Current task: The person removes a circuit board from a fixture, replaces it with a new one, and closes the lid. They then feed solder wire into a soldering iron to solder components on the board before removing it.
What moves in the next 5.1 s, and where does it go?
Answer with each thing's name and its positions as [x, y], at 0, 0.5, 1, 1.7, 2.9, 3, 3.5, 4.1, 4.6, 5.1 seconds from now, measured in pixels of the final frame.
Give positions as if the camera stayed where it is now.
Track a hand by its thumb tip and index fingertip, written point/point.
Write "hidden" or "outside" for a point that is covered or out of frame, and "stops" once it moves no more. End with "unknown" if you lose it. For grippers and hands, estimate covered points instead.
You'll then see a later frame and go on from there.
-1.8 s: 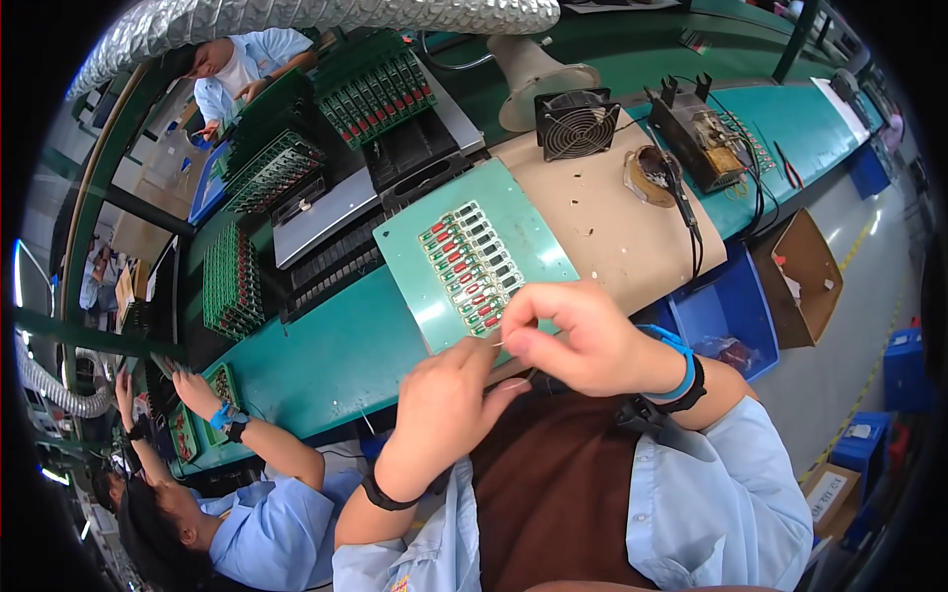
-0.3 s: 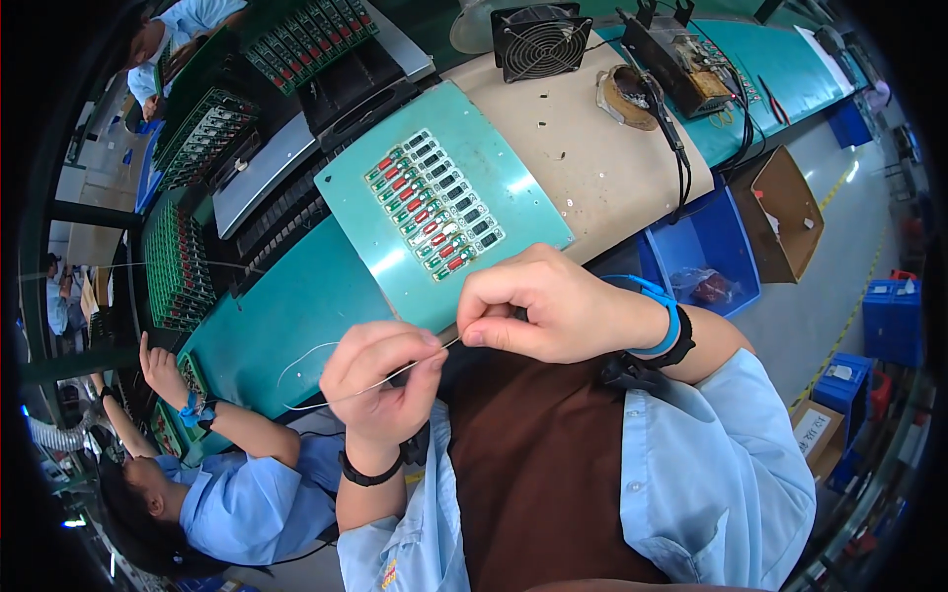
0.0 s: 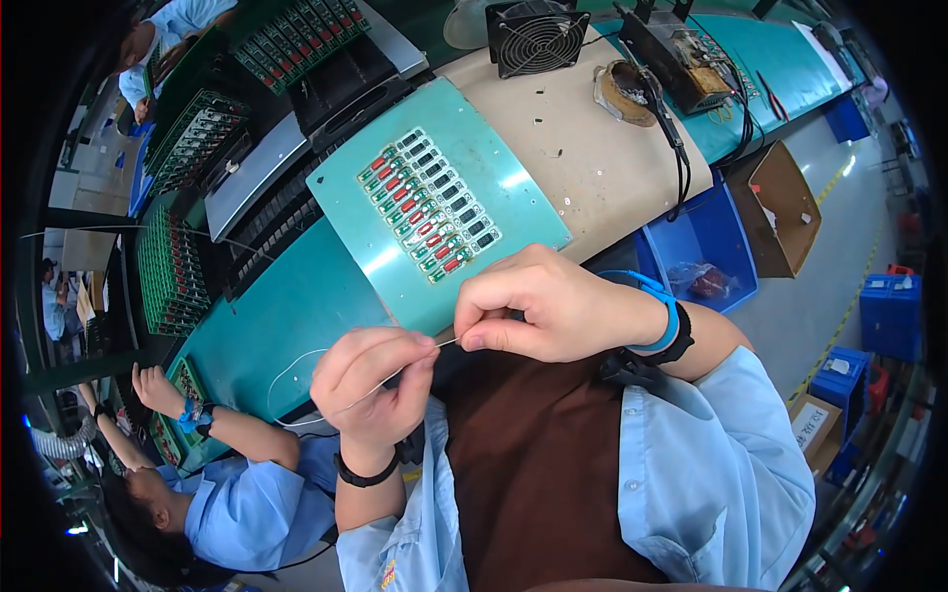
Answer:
thin silver solder wire: [388, 380] [400, 372] [384, 357] [379, 352] [333, 330] [320, 321] [309, 282] [311, 278] [306, 279] [303, 284]
black-handled soldering iron: [661, 112] [661, 112] [661, 112] [661, 112] [661, 112] [661, 112] [661, 112] [661, 109] [688, 115] [695, 119]
left hand: [423, 344]/[419, 345] [447, 337]/[443, 337] [411, 332]/[402, 333] [407, 328]/[401, 328] [348, 316]/[340, 313] [332, 308]/[327, 307] [318, 273]/[316, 269] [320, 267]/[319, 266] [315, 269]/[315, 267] [312, 276]/[311, 271]
right hand: [471, 342]/[475, 335] [471, 345]/[478, 340] [476, 329]/[483, 323] [479, 329]/[488, 322] [536, 236]/[529, 236] [582, 192]/[563, 190] [689, 144]/[653, 119] [699, 142]/[662, 113] [723, 161]/[707, 127] [736, 176]/[717, 128]

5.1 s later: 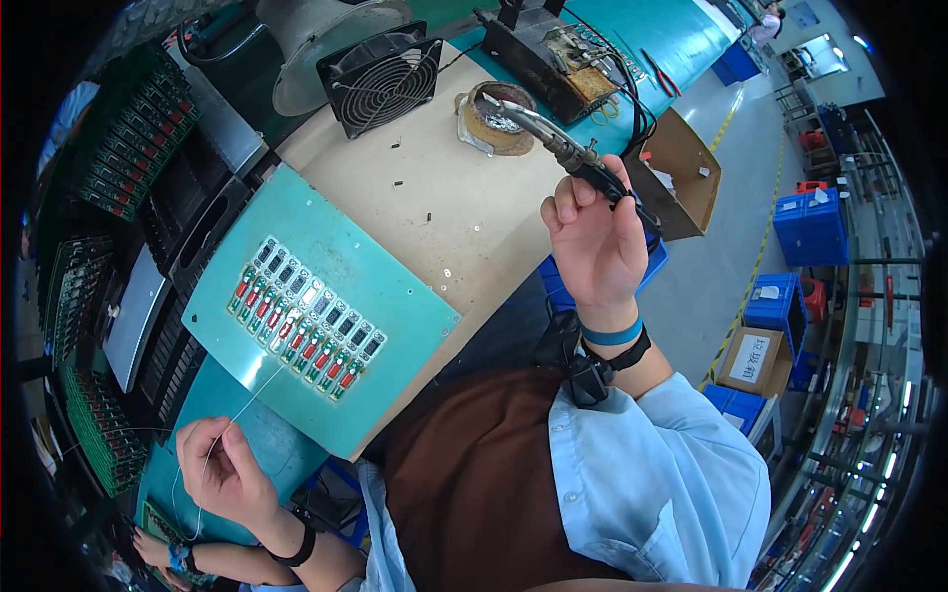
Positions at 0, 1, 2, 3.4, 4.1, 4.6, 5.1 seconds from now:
thin silver solder wire: [219, 437] [147, 375] [165, 327] [174, 324] [188, 331] [188, 328] [182, 333]
black-handled soldering iron: [584, 163] [373, 292] [293, 311] [290, 307] [308, 315] stops
left hand: [223, 424]/[221, 421] [161, 355]/[154, 347] [184, 316]/[181, 305] [190, 316]/[185, 303] [201, 326]/[198, 310] [204, 323]/[200, 309] [196, 327]/[192, 311]
right hand: [636, 205]/[609, 152] [416, 362]/[407, 265] [335, 377]/[317, 310] [337, 371]/[310, 313] [357, 389]/[335, 324] [347, 383]/[323, 324] [355, 384]/[325, 327]

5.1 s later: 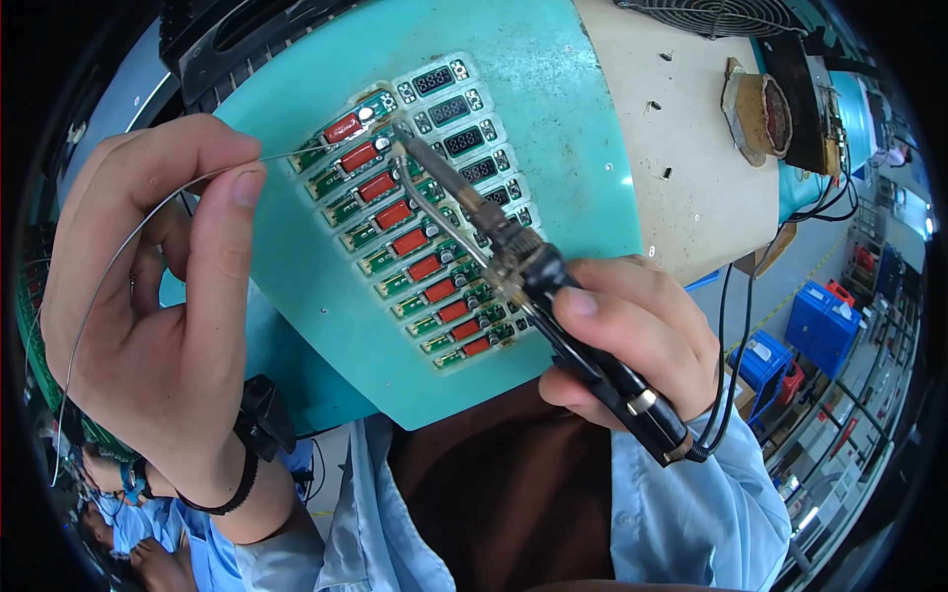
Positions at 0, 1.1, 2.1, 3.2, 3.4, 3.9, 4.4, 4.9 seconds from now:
thin silver solder wire: [170, 198] [214, 221] [232, 244] [244, 265] [253, 266] [267, 259] [258, 276] [295, 293]
black-handled soldering iron: [545, 275] [545, 300] [556, 325] [575, 349] [565, 348] [560, 343] [585, 361] [571, 365]
left hand: [206, 188]/[206, 148] [264, 201]/[267, 170] [260, 235]/[263, 197] [271, 253]/[271, 221] [287, 252]/[289, 226] [305, 247]/[308, 220] [293, 259]/[291, 234] [333, 274]/[338, 253]
right hand: [536, 394]/[552, 303] [541, 391]/[552, 317] [548, 403]/[560, 343] [566, 424]/[581, 368] [559, 419]/[573, 369] [556, 416]/[569, 362] [569, 433]/[585, 385] [564, 426]/[578, 380]

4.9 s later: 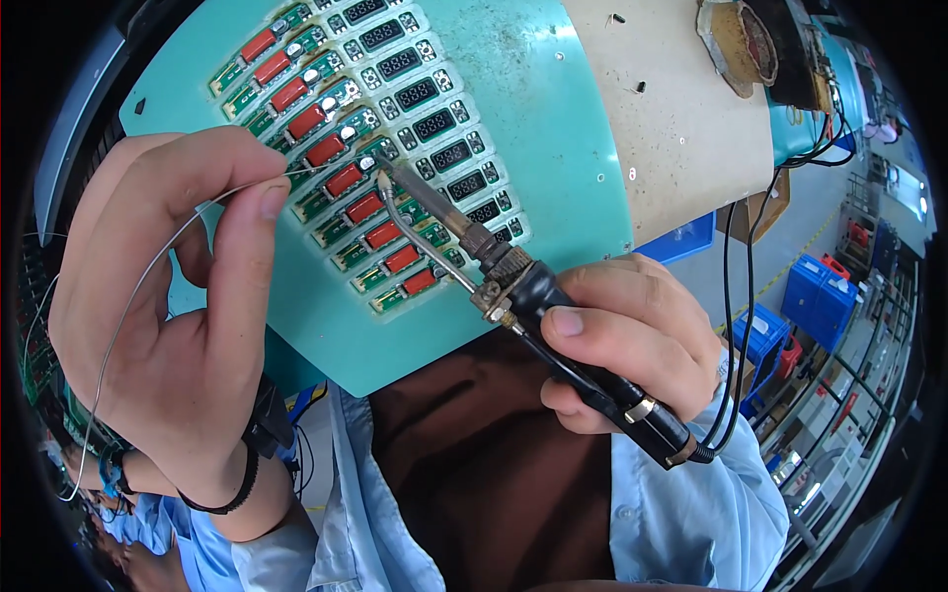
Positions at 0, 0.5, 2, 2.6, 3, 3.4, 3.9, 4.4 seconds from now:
thin silver solder wire: [197, 213] [204, 206] [230, 235] [223, 240] [236, 271] [246, 260] [259, 250] [258, 249]
black-handled soldering iron: [536, 296] hidden [543, 313] [540, 312] [570, 339] [552, 332] stops
left hand: [240, 192]/[243, 165] [255, 181]/[258, 160] [287, 198]/[292, 184] [279, 205]/[285, 184] [293, 233]/[296, 215] [302, 228]/[306, 211] [311, 218]/[320, 203] [308, 217]/[317, 204]

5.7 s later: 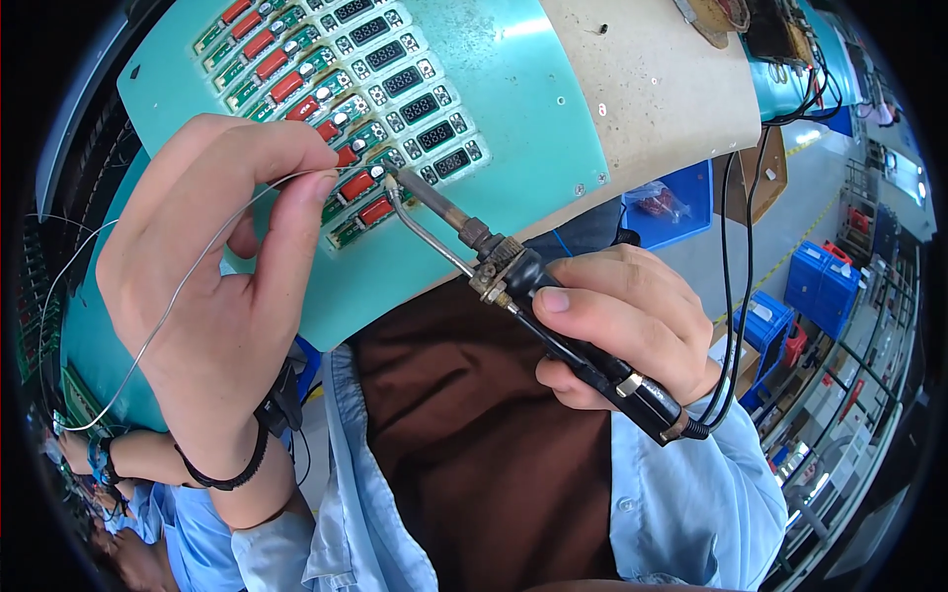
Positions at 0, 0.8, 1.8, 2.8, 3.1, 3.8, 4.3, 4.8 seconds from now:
thin silver solder wire: [244, 207] [239, 203] [267, 226] [255, 227] [166, 391] [158, 361] [179, 201] [107, 355]
black-handled soldering iron: [526, 278] [525, 283] [540, 303] [584, 318] [718, 265] outside [761, 33] [761, 33]
green fixture with hinged orange lid: [355, 92] [355, 92] [355, 92] [355, 92] [355, 92] [355, 92] [348, 76] [273, 73]
green circuit board panel with red components: [350, 96] [350, 96] [350, 96] [350, 96] [350, 96] [350, 96] [350, 96] [288, 86]
left hand: [294, 173]/[300, 153] [292, 170]/[298, 150] [314, 191]/[325, 171] [303, 196]/[311, 177] [272, 271]/[255, 255] [166, 290]/[167, 241] [281, 198]/[240, 160] [236, 310]/[142, 224]
right hand: [530, 360]/[538, 297] [528, 363]/[536, 298] [538, 371]/[549, 319] [558, 391]/[587, 334] [659, 325]/[699, 245] [749, 53]/[712, 9] [621, 41]/outside [567, 165]/outside

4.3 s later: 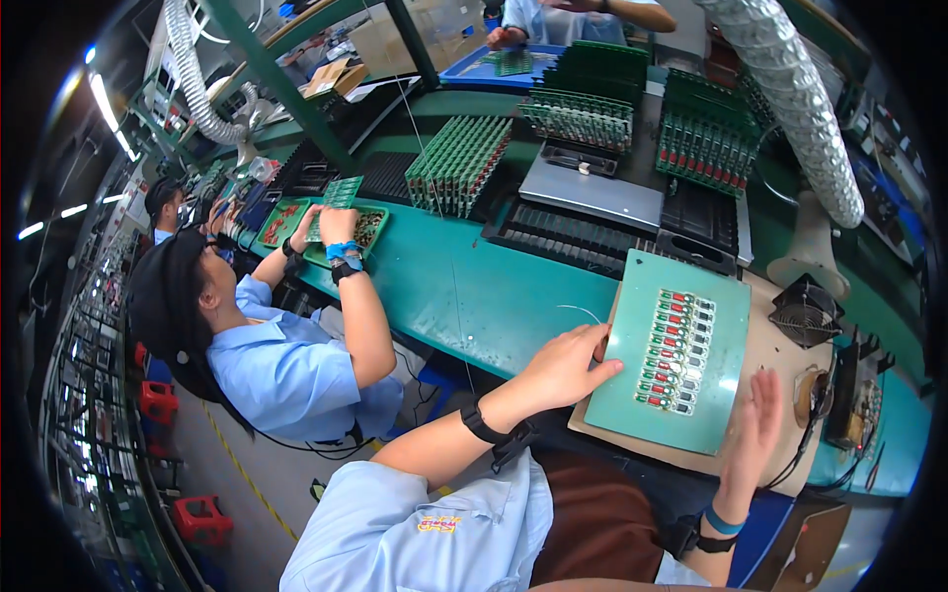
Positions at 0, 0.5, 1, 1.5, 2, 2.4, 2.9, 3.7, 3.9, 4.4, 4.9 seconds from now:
thin silver solder wire: [581, 311] [545, 309] [505, 389] [561, 417] [559, 401] [529, 364] [521, 356] [539, 323] [522, 310] [545, 200] [549, 195]
green fixture with hinged orange lid: [671, 352] [675, 338] [682, 370] [665, 362] [664, 336] [666, 336] [656, 337] [662, 340] [669, 348] [671, 341] [668, 332]
green circuit board panel with red components: [674, 352] [682, 350] hidden hidden hidden hidden hidden hidden hidden [654, 332] [651, 330]
left hand: [615, 364]/[611, 332] [618, 375]/[618, 321] [606, 412]/[652, 411] [615, 417]/[659, 415] [617, 411]/[648, 394] [585, 387]/[591, 370] [584, 390]/[579, 371] [577, 381]/[589, 339] [575, 358]/[590, 324] [610, 234]/[614, 226] [618, 230]/[622, 223]
right hand: [756, 405]/[775, 373] [710, 427]/[748, 377] [774, 431]/[774, 373] [728, 421]/[736, 372] [713, 399]/[722, 361] [717, 393]/[729, 365] [673, 416]/[688, 405] [706, 410]/[714, 385] [743, 403]/[747, 374] [663, 372]/[677, 318] [653, 373]/[660, 322]

